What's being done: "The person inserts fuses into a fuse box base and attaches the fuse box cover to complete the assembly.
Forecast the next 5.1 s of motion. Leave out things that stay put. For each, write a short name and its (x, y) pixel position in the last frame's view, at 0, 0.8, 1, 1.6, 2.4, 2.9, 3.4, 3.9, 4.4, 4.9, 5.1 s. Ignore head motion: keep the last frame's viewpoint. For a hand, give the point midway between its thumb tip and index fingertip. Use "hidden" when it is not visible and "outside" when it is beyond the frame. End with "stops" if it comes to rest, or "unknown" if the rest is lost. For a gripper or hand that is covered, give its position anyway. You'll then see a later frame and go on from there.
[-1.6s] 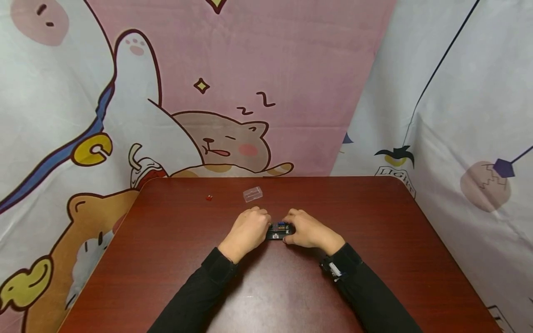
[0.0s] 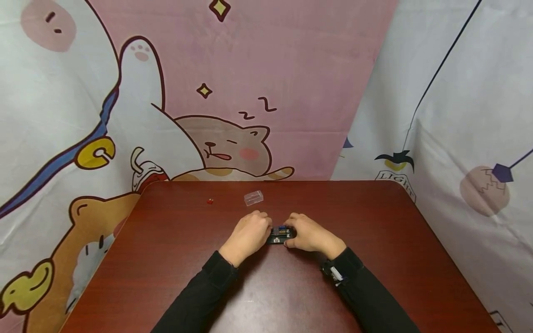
left hand: (270, 230) (267, 228) (264, 226) (240, 218) (204, 197) (205, 203) (206, 204) (206, 205) (206, 205) (210, 202) (220, 202)

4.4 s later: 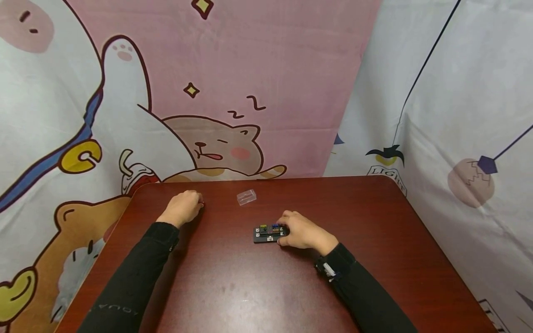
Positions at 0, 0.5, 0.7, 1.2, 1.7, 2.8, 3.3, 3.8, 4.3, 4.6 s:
red blade fuse: hidden hidden hidden (237, 201) (249, 211) (262, 225) (264, 227) (265, 228) hidden hidden
left hand: (198, 206) (202, 202) (211, 202) (233, 205) (247, 214) (259, 228) (261, 232) stops

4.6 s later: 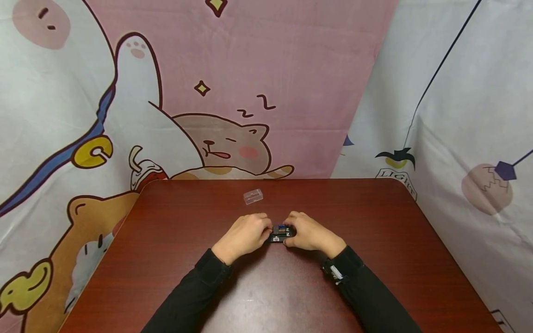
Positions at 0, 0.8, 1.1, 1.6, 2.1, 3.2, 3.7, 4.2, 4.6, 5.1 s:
left hand: (269, 234) (268, 235) (268, 235) (269, 235) (268, 235) (269, 235) (260, 225) (250, 209) (245, 195) (249, 196)

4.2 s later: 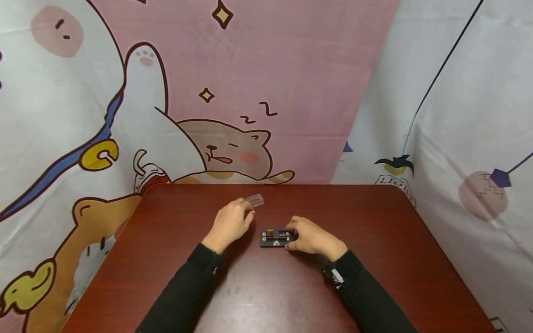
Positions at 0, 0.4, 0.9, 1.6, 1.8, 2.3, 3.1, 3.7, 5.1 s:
clear plastic fuse box cover: (254, 201) (254, 201) (254, 201) (254, 201) (255, 203) (262, 206) (275, 222) (278, 226) (277, 231)
left hand: (251, 213) (246, 198) (250, 199) (249, 204) (251, 206) (258, 208) (271, 225) (272, 229) (271, 235)
right hand: (284, 242) (284, 241) (284, 242) (284, 242) (284, 242) (284, 234) (279, 226) (280, 231) (280, 236)

